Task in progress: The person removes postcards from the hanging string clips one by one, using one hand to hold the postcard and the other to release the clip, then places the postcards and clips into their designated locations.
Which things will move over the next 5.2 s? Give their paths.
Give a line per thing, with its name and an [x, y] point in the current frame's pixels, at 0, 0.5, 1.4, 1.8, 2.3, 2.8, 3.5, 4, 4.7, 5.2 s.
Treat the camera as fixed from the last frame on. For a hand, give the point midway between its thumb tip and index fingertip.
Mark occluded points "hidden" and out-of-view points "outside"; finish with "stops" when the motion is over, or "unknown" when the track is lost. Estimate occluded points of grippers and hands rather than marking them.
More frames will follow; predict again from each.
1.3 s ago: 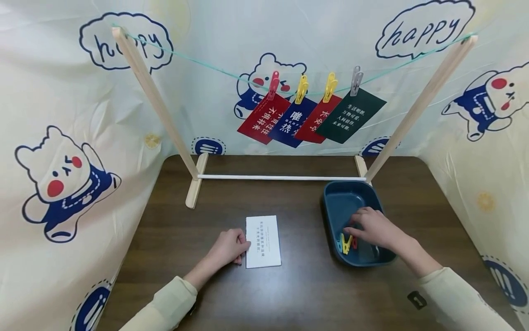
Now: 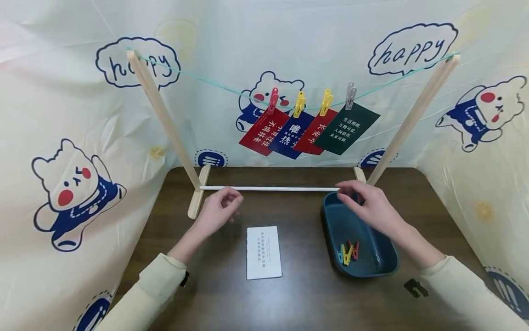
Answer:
red postcard with two lines of four characters: [264, 131] [264, 131] [264, 131] [265, 131] [265, 133] [265, 133] [263, 134] [255, 135] [249, 140] [254, 158]
red clothespin: [273, 100] [273, 100] [273, 100] [273, 100] [274, 100] [273, 105] [275, 100] [276, 94] [286, 106] [312, 138]
left hand: [234, 199] [224, 157] [235, 139] [241, 139] [242, 139] [239, 140] [235, 140] [226, 144] [220, 153] [225, 170]
right hand: [332, 193] [319, 164] [275, 95] [266, 93] [264, 94] [265, 99] [270, 89] [271, 83] [285, 100] [310, 134]

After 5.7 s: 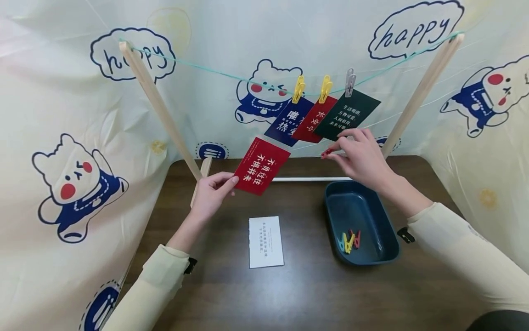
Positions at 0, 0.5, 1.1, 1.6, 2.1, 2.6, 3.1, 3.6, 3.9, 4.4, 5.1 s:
red postcard with two lines of four characters: [260, 166] [262, 184] [263, 206] [258, 228] [260, 235] [262, 241] stops
red clothespin: [326, 154] [338, 180] [348, 195] [349, 202] [348, 207] [346, 224] [345, 228] stops
left hand: [231, 177] [234, 197] [237, 214] [238, 238] [238, 245] [240, 252] [241, 255] [243, 254] [243, 253] [241, 245] [245, 201]
right hand: [324, 154] [334, 181] [341, 199] [341, 207] [340, 212] [339, 221] [340, 223] [337, 216] [336, 216] [337, 212] [333, 197]

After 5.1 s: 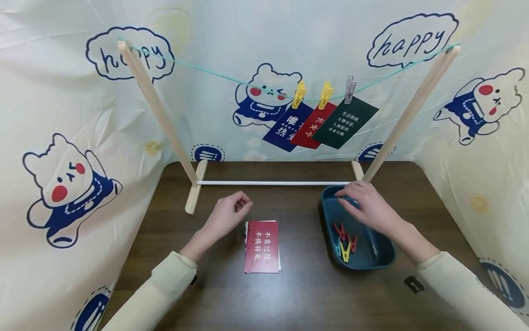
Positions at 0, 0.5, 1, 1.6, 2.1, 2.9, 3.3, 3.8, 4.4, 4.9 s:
navy blue postcard: [288, 127] [288, 127] [288, 127] [288, 127] [291, 129] [290, 130] [288, 130] [286, 127] [283, 125] [276, 125]
left hand: [243, 205] [241, 170] [247, 148] [259, 137] [267, 137] [263, 138] [260, 136] [258, 136] [253, 136] [245, 138]
right hand: [331, 201] [329, 172] [316, 119] [295, 90] [292, 91] [293, 94] [294, 96] [298, 92] [299, 83] [305, 81]

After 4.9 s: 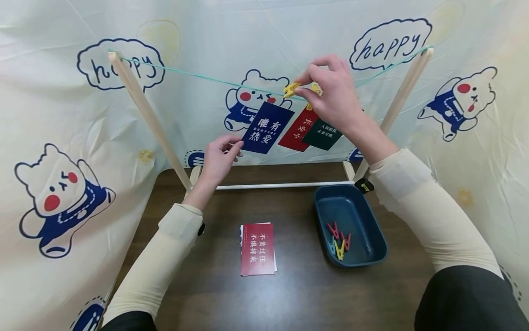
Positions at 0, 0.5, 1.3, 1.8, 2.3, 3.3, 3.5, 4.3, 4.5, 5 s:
navy blue postcard: [266, 128] [257, 139] [256, 174] [252, 194] [254, 215] [258, 241] stops
yellow clothespin: [292, 90] [304, 103] [332, 140] [331, 171] [334, 199] [339, 227] [340, 231] [339, 237] stops
left hand: [236, 141] [227, 156] [230, 193] [228, 212] [232, 231] [234, 256] [235, 257] [236, 256] [236, 254] [236, 246]
right hand: [289, 85] [303, 99] [331, 141] [328, 171] [330, 200] [333, 225] [334, 229] [335, 232] [333, 231] [334, 224]

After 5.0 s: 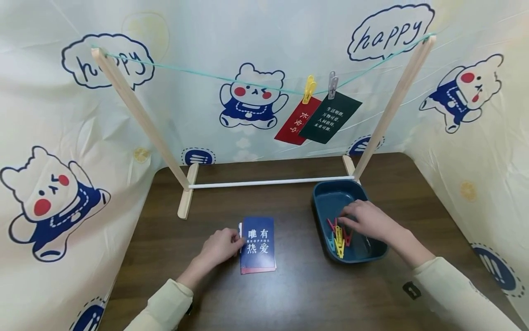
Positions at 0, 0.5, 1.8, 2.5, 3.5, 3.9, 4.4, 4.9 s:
red postcard with two lines of three characters: [298, 122] [298, 122] [298, 122] [298, 122] [299, 125] [298, 122] [293, 120] [286, 120]
yellow clothespin: [309, 89] [309, 89] [309, 89] [309, 91] [310, 94] [310, 89] [307, 81] [304, 79]
left hand: [234, 246] [243, 217] [265, 144] [275, 138] [273, 138] [271, 136] [265, 136] [257, 137]
right hand: [333, 221] [339, 198] [309, 84] [300, 79] [305, 87] [308, 82] [306, 75] [302, 72]

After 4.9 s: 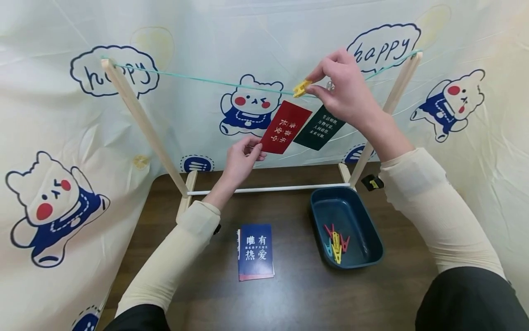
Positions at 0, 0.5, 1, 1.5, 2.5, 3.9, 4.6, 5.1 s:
red postcard with two lines of three characters: [284, 128] [275, 130] [276, 147] [273, 171] [252, 217] [255, 249] stops
yellow clothespin: [302, 89] [310, 111] [320, 144] [324, 167] [333, 203] [337, 228] stops
left hand: [256, 144] [248, 148] [248, 167] [248, 190] [231, 234] [234, 263] [235, 260] [239, 247]
right hand: [300, 83] [309, 107] [318, 143] [322, 167] [328, 206] [332, 225] [332, 224] [339, 204]

